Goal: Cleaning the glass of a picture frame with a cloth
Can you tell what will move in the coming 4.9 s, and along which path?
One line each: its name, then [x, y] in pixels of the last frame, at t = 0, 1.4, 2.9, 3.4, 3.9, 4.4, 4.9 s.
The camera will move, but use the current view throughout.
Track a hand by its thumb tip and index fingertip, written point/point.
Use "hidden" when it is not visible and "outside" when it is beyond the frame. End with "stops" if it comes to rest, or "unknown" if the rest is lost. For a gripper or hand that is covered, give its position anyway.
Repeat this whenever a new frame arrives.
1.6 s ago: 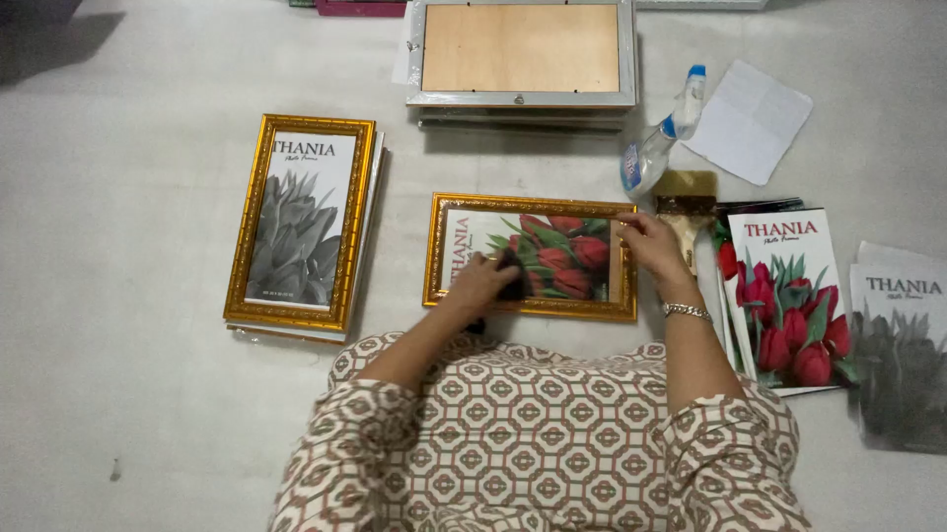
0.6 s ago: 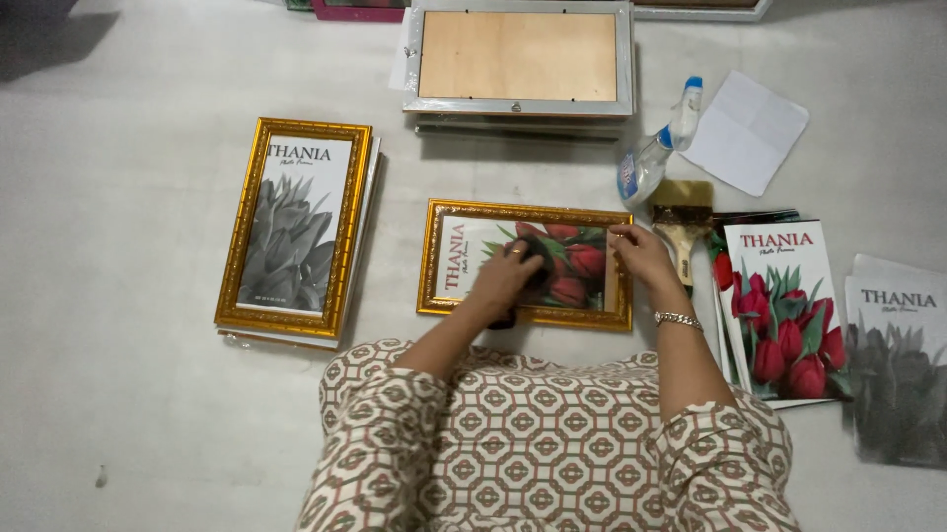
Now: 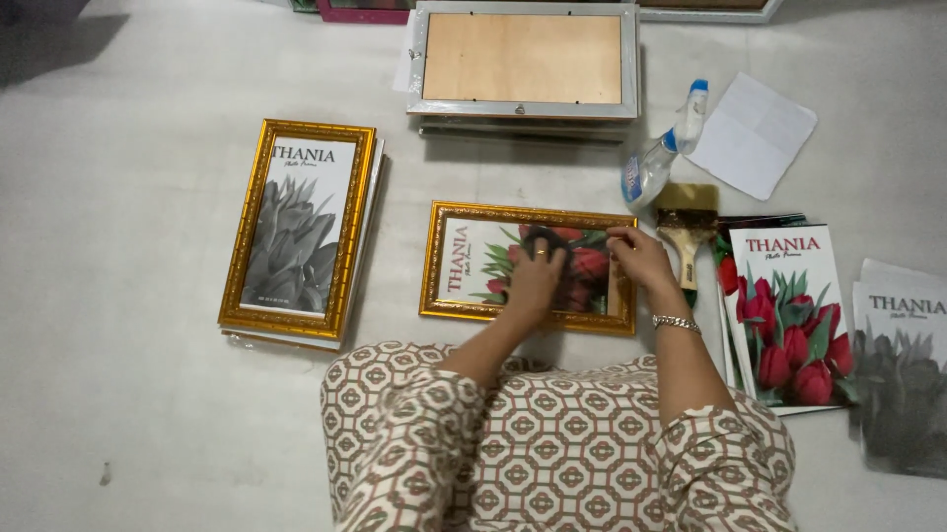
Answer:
dark cleaning cloth: [545, 251] [602, 227] [600, 233] [542, 247] [448, 253] [608, 270] [482, 253]
left hand: [550, 263]/[557, 254] [607, 246]/[617, 225] [607, 257]/[617, 228] [532, 256]/[550, 244] [447, 275]/[455, 248] [611, 292]/[626, 269] [474, 266]/[490, 251]
right hand: [606, 250]/[602, 237] [629, 241]/[626, 235] [646, 228]/[662, 229] [631, 249]/[645, 247] [612, 262]/[629, 255] [616, 247]/[623, 251] [613, 263]/[632, 261]

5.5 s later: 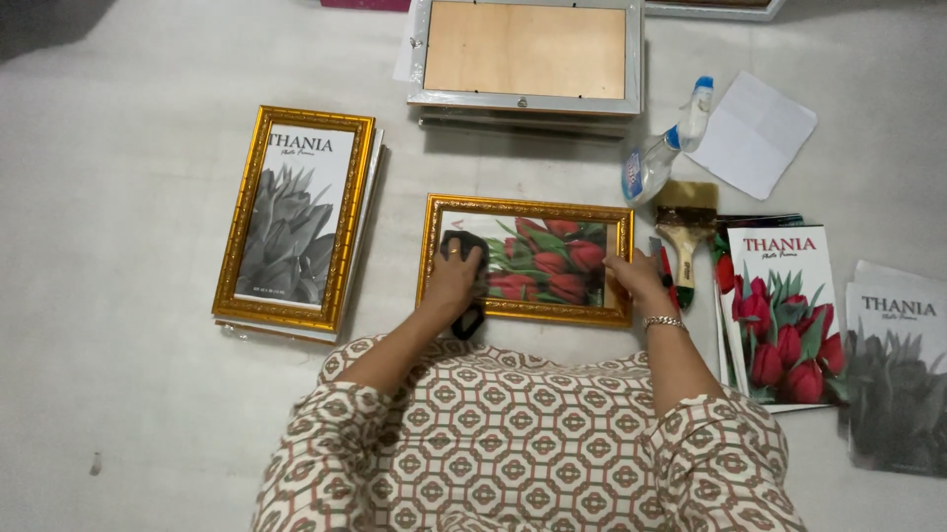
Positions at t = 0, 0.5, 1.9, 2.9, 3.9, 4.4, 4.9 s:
dark cleaning cloth: [465, 256] [601, 265] [515, 251] [611, 286] [506, 272] [583, 280] [449, 264]
left hand: [472, 279]/[477, 255] [595, 277]/[614, 267] [507, 262]/[529, 246] [615, 316]/[621, 292] [507, 291]/[510, 277] [578, 295]/[600, 286] [443, 283]/[454, 268]
right hand: [599, 263]/[614, 259] [615, 250]/[621, 254] [615, 252]/[627, 251] [614, 252]/[625, 250] [610, 248]/[625, 248] [620, 245]/[620, 249] [610, 251]/[622, 252]

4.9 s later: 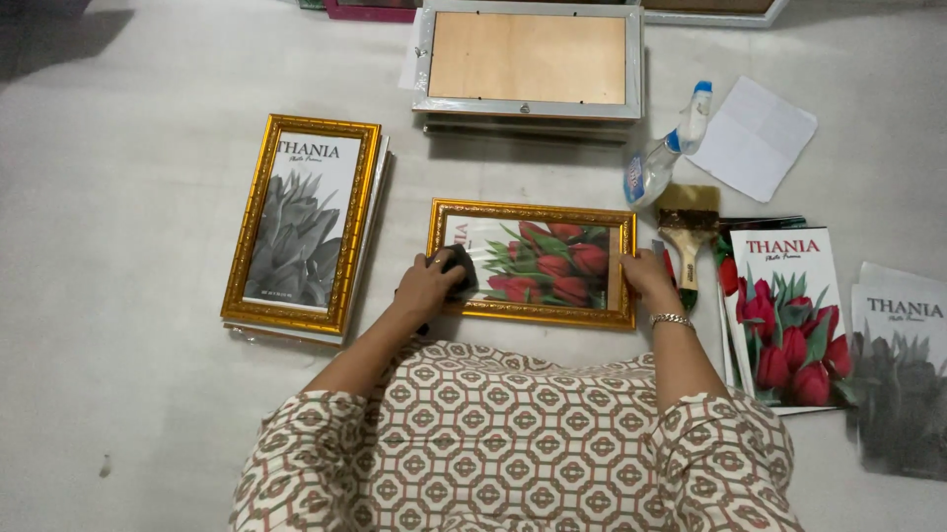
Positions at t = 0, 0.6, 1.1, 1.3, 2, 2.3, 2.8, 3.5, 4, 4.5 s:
dark cleaning cloth: [454, 270] [472, 232] [504, 249] [525, 217] [554, 245] [575, 233] [597, 275] [610, 238] [595, 283] [574, 255]
left hand: [448, 290]/[459, 274] [462, 259]/[480, 229] [495, 269]/[515, 247] [524, 231]/[538, 205] [545, 260]/[568, 243] [571, 249]/[589, 234] [583, 289]/[605, 277] [602, 265]/[627, 244] [577, 295]/[601, 288] [559, 265]/[584, 256]
right hand: [615, 258]/[627, 259] [618, 260]/[630, 258] [616, 264]/[629, 260] [619, 263]/[628, 261] [615, 260]/[627, 258] [624, 258]/[632, 253] [627, 256]/[631, 253] [666, 227]/[662, 240] [644, 237]/[638, 250] [628, 240]/[634, 248]

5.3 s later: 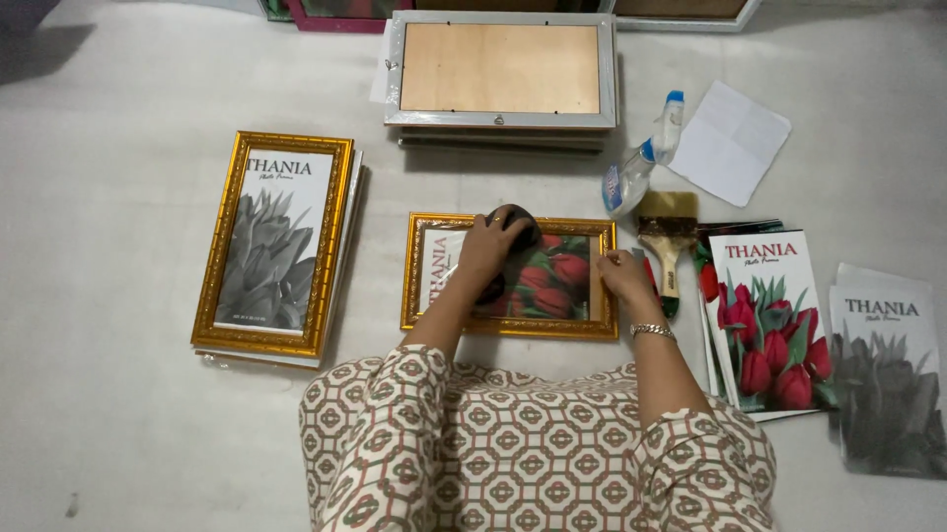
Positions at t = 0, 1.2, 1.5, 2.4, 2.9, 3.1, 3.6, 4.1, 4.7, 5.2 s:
dark cleaning cloth: [515, 232] [470, 229] [447, 277] [448, 226] [443, 270] [442, 300] [446, 254] [454, 238] [445, 292] [451, 221]
left hand: [508, 239]/[528, 222] [460, 242]/[479, 223] [433, 298]/[449, 275] [438, 246]/[449, 212] [427, 296]/[448, 262] [419, 321]/[443, 298] [434, 265]/[454, 245] [441, 262]/[456, 232] [426, 311]/[446, 290] [443, 245]/[455, 207]

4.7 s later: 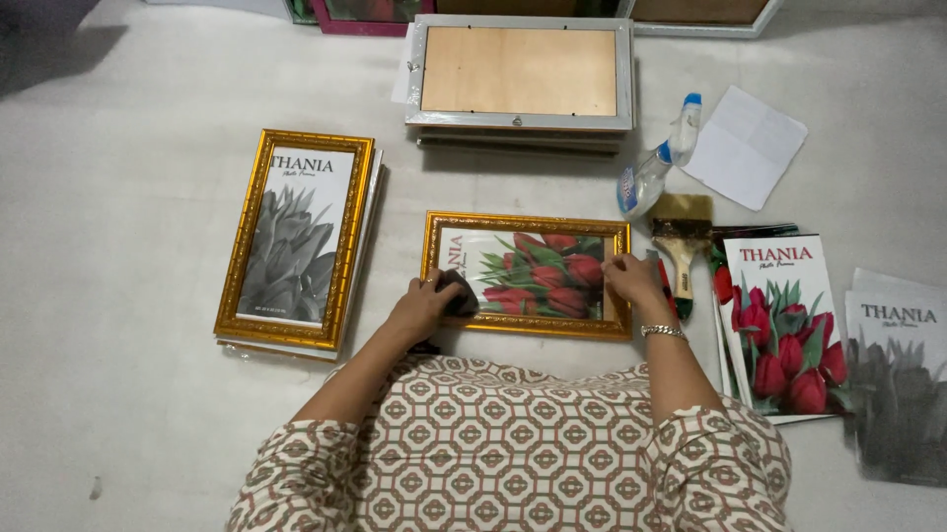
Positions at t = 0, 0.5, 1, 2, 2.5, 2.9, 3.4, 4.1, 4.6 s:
dark cleaning cloth: [456, 293] [463, 222] [464, 249] [502, 232] [549, 304] [558, 277] [566, 251] [565, 285] [530, 305]
left hand: [437, 311]/[457, 291] [455, 246]/[468, 209] [452, 277]/[468, 242] [497, 251]/[508, 219] [541, 322]/[558, 305] [550, 290]/[570, 274] [558, 262]/[578, 246] [554, 300]/[574, 289] [515, 323]/[539, 304]

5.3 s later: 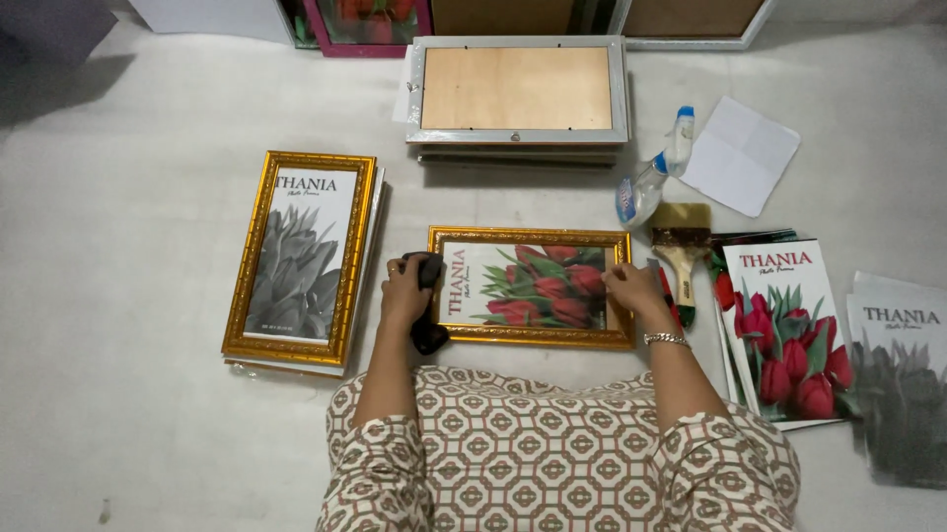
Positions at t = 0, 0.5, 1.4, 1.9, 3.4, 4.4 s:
dark cleaning cloth: [426, 278] [428, 273] [458, 311] [462, 240] [573, 308] [595, 300]
left hand: [427, 292]/[425, 261] [429, 285]/[426, 254] [440, 339]/[459, 311] [458, 256]/[470, 228] [561, 319]/[582, 307] [582, 312]/[602, 296]
right hand: [603, 278]/[609, 275] [606, 279]/[612, 276] [600, 279]/[607, 275] [600, 278]/[609, 275] [600, 273]/[605, 269] [637, 253]/[643, 248]

